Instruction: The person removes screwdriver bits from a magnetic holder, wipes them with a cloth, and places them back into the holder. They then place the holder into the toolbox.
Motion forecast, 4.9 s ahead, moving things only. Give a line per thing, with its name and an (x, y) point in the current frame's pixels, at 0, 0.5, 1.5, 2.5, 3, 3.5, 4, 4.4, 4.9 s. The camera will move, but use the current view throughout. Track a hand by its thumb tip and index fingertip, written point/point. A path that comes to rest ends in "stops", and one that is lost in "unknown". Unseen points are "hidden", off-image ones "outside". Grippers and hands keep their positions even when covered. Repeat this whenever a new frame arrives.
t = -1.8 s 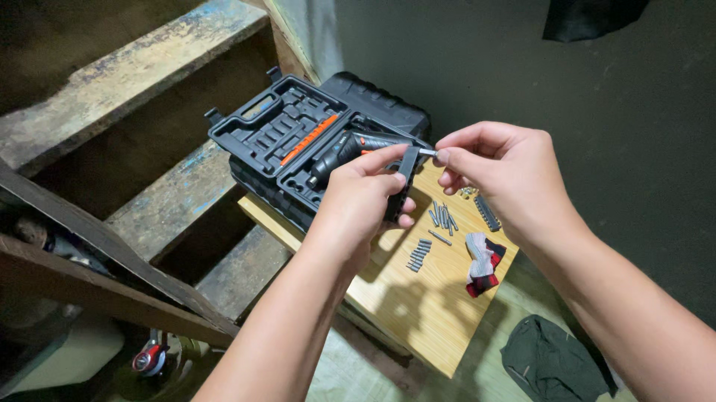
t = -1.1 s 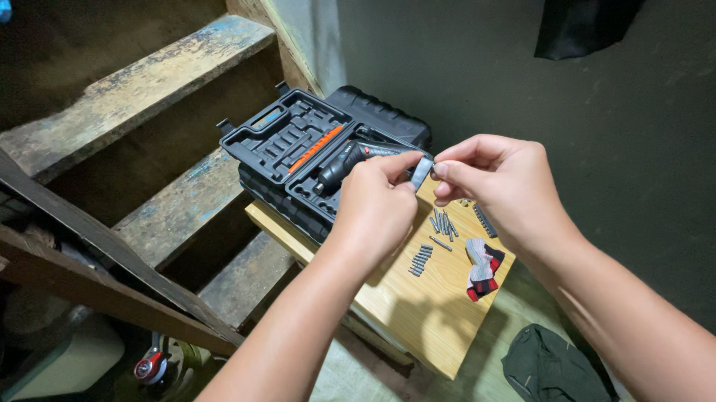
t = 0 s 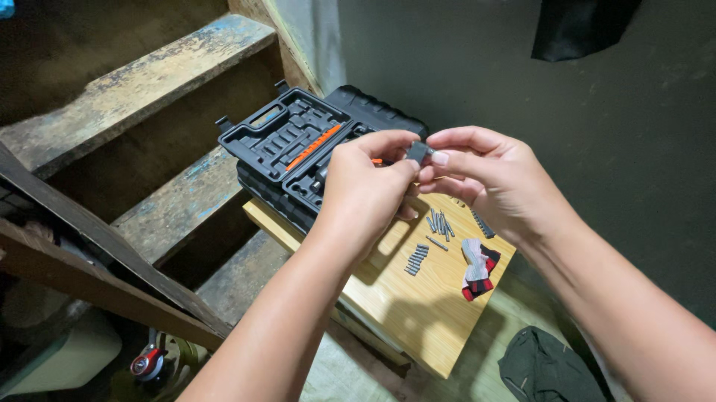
black bit holder strip: (414, 159) (408, 168) (399, 174) (385, 176) (365, 187) (365, 190) (371, 178) (373, 178) (385, 169)
short silver screwdriver bit: (431, 152) (431, 143) (425, 142) hidden hidden hidden (380, 174) (385, 151) (408, 138)
short silver screwdriver bit: (422, 247) (422, 247) (422, 247) (422, 247) (422, 247) (418, 243) (420, 226) (399, 153) (414, 141)
left hand: (415, 164)/(419, 140) (420, 154)/(425, 134) (408, 154)/(410, 134) (398, 171)/(394, 159) (379, 184)/(373, 173) (379, 188)/(375, 179) (377, 179)/(371, 162) (371, 159)/(382, 159) (391, 145)/(400, 144)
right hand: (443, 153)/(432, 141) (435, 146)/(430, 146) (442, 144)/(429, 144) (444, 176)/(440, 178) (436, 247)/(434, 246) (426, 245)/(424, 244) (422, 236)/(428, 237) (413, 160)/(410, 158) (422, 143)/(417, 144)

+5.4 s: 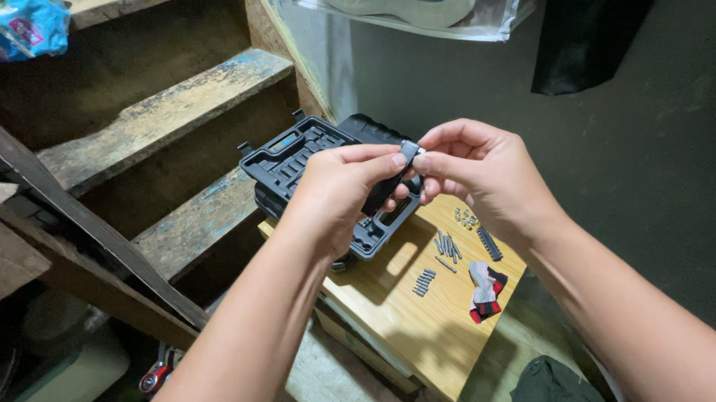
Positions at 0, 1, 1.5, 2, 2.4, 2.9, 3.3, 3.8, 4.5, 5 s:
black bit holder strip: (390, 180) (393, 175) (393, 179) (391, 183) (392, 183) (389, 184) (375, 216) (370, 244) (368, 231) (382, 199)
short silver screwdriver bit: (421, 151) (425, 153) (427, 164) (423, 167) hidden hidden hidden (382, 224) (379, 211) (398, 176)
short silver screwdriver bit: (416, 160) (420, 159) (425, 169) (424, 172) (427, 169) (425, 170) (398, 203) (379, 226) (377, 212) (397, 178)
short silver screwdriver bit: (430, 272) (430, 272) (430, 272) (430, 272) (430, 272) (430, 272) (430, 272) (430, 272) (429, 273) (430, 177)
left hand: (402, 158)/(411, 154) (409, 153)/(416, 153) (416, 160)/(418, 166) (416, 166)/(417, 170) (417, 165)/(417, 170) (415, 167)/(414, 172) (380, 205)/(385, 195) (370, 236)/(371, 228) (369, 222)/(370, 216) (383, 188)/(383, 178)
right hand: (424, 159)/(422, 147) (431, 163)/(419, 139) (431, 171)/(414, 149) (428, 179)/(412, 155) (426, 175)/(412, 153) (420, 177)/(406, 154) (442, 226)/(438, 221) (436, 275)/(437, 276) (435, 272)/(436, 271) (445, 177)/(440, 173)

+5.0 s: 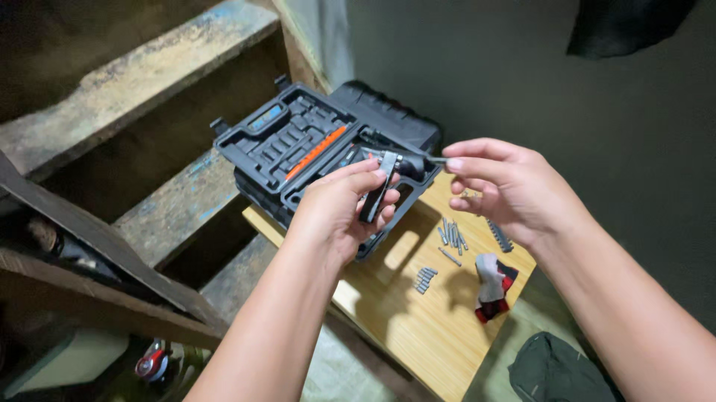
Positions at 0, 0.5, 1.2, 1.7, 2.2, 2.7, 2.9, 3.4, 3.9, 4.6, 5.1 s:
black bit holder strip: (378, 188) (396, 176) (398, 158) (396, 156) (392, 161) (374, 201) (368, 210) (362, 226) (369, 196) (423, 166) (442, 167)
short silver screwdriver bit: (397, 159) (419, 139) (443, 130) (446, 123) (436, 128) (395, 174) (387, 183) (378, 199) (383, 168) (451, 131) (485, 133)
short silver screwdriver bit: (396, 164) (418, 147) (436, 139) (439, 131) (430, 136) (393, 180) (385, 190) (377, 205) (382, 174) (447, 139) (479, 141)
short silver screwdriver bit: (437, 161) (426, 166) (437, 173) (436, 159) (425, 159) (388, 189) (381, 197) (372, 209) (378, 179) (448, 152) (480, 162)
short silver screwdriver bit: (431, 271) (431, 271) (431, 271) (431, 271) (431, 271) (431, 271) (431, 271) (431, 271) (438, 228) (451, 165) (473, 174)
left hand: (379, 175)/(379, 160) (397, 157)/(403, 154) (404, 135)/(413, 131) (408, 130)/(414, 126) (399, 138)/(408, 133) (370, 198)/(373, 181) (367, 206)/(369, 193) (361, 218)/(363, 207) (367, 193)/(364, 177) (424, 162)/(423, 149) (440, 166)/(441, 146)
right hand: (457, 162)/(450, 156) (441, 158)/(440, 154) (453, 161)/(452, 120) (444, 147)/(431, 105) (434, 155)/(424, 114) (451, 256)/(446, 255) (448, 271)/(446, 268) (436, 264)/(437, 262) (440, 226)/(438, 227) (461, 163)/(455, 161) (479, 167)/(470, 122)

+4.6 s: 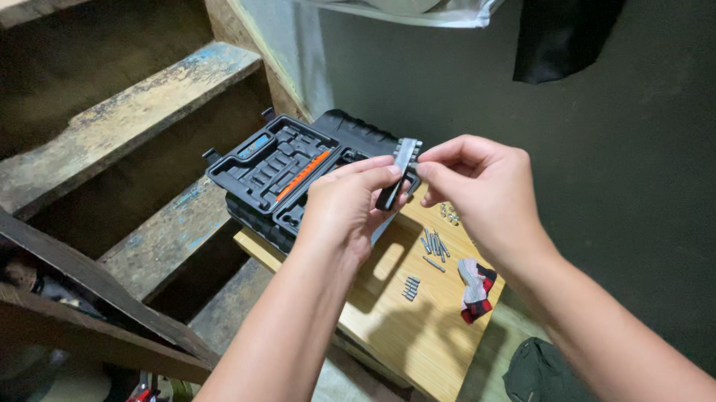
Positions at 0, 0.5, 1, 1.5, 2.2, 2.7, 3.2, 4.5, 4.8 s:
black bit holder strip: (396, 174) (410, 172) (406, 173) (371, 197) (353, 226) (358, 220) (370, 194) (419, 186) (400, 184)
short silver screwdriver bit: (416, 144) (441, 142) (436, 143) (388, 173) (366, 203) (371, 199) (382, 170) (454, 158) (430, 159)
short silver screwdriver bit: (414, 151) (437, 149) (432, 151) (386, 179) (365, 208) (370, 203) (381, 174) (450, 165) (426, 166)
short silver screwdriver bit: (412, 157) (432, 156) (428, 158) (385, 185) (364, 213) (369, 207) (380, 179) (445, 172) (421, 172)
short silver screwdriver bit: (413, 165) (427, 167) (423, 167) (382, 191) (362, 218) (367, 211) (379, 185) (441, 181) (418, 182)
short silver screwdriver bit: (413, 280) (413, 280) (413, 280) (413, 280) (413, 280) (413, 276) (413, 195) (435, 192) (413, 190)
left hand: (395, 170)/(395, 161) (407, 170)/(408, 155) (406, 169)/(405, 154) (372, 195)/(369, 181) (348, 229)/(349, 214) (356, 219)/(355, 209) (366, 196)/(363, 185) (415, 190)/(414, 169) (392, 190)/(391, 170)
right hand: (424, 167)/(420, 166) (436, 167)/(427, 133) (428, 169)/(419, 131) (442, 251)/(437, 249) (421, 282)/(422, 280) (419, 278)/(421, 276) (421, 203)/(423, 200) (439, 197)/(425, 143) (432, 203)/(418, 154)

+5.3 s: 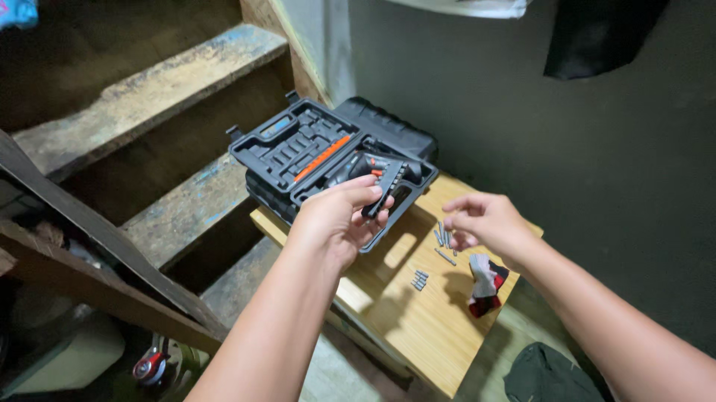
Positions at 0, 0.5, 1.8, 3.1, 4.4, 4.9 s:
black bit holder strip: (383, 189) (369, 209) (410, 162) (469, 152) (383, 194) (374, 195)
short silver screwdriver bit: (404, 165) (384, 187) (435, 141) (505, 131) (401, 177) (392, 179)
short silver screwdriver bit: (402, 171) (383, 191) (431, 147) (500, 138) (399, 181) (390, 183)
short silver screwdriver bit: (399, 175) (381, 196) (428, 152) (493, 143) (397, 185) (387, 187)
short silver screwdriver bit: (396, 181) (379, 200) (424, 159) (487, 148) (395, 189) (385, 191)
short silver screwdriver bit: (394, 186) (377, 205) (421, 165) (482, 154) (393, 193) (383, 194)
short silver screwdriver bit: (422, 274) (422, 274) (428, 175) (480, 167) (390, 197) (380, 198)
left hand: (378, 191)/(376, 177) (360, 215)/(363, 205) (405, 166)/(403, 154) (453, 159)/(454, 145) (378, 200)/(377, 190) (367, 200)/(367, 191)
right hand: (448, 220)/(444, 211) (437, 272)/(436, 271) (435, 182)/(437, 182) (484, 168)/(482, 172) (442, 276)/(441, 268) (442, 280)/(437, 273)

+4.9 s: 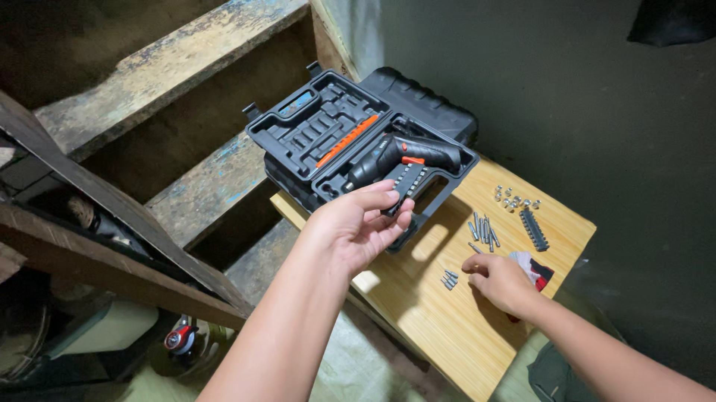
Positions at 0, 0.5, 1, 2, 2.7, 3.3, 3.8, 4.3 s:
black bit holder strip: (403, 189) (397, 196) (379, 193) (403, 133) (452, 86) (463, 88) (497, 104) (506, 108)
short silver screwdriver bit: (424, 171) (419, 178) (398, 172) (432, 101) (501, 38) (515, 40) (554, 54) (569, 63)
short silver screwdriver bit: (422, 175) (416, 183) (396, 178) (428, 108) (491, 51) (505, 54) (543, 67) (558, 77)
short silver screwdriver bit: (418, 180) (413, 188) (394, 182) (424, 115) (482, 64) (498, 65) (534, 81) (548, 87)
short silver screwdriver bit: (416, 184) (410, 192) (392, 187) (420, 121) (474, 75) (489, 75) (524, 93) (537, 100)
short silver screwdriver bit: (413, 189) (407, 197) (389, 191) (416, 128) (466, 87) (480, 85) (514, 106) (527, 112)
short silver screwdriver bit: (409, 194) (404, 202) (387, 197) (412, 136) (458, 98) (472, 97) (505, 118) (516, 123)
short silver screwdriver bit: (452, 274) (452, 275) (462, 239) (428, 168) (476, 140) (518, 137) (530, 156) (530, 155)
left hand: (394, 195)/(394, 183) (389, 204)/(391, 191) (374, 200)/(372, 187) (385, 141)/(384, 138) (429, 107)/(426, 86) (438, 109)/(436, 88) (472, 129)/(468, 105) (483, 133)/(475, 107)
right hand: (474, 278)/(469, 270) (457, 272)/(461, 273) (464, 244)/(469, 244) (437, 162)/(432, 155) (485, 139)/(476, 132) (524, 141)/(518, 132) (524, 147)/(528, 142) (524, 146)/(533, 141)

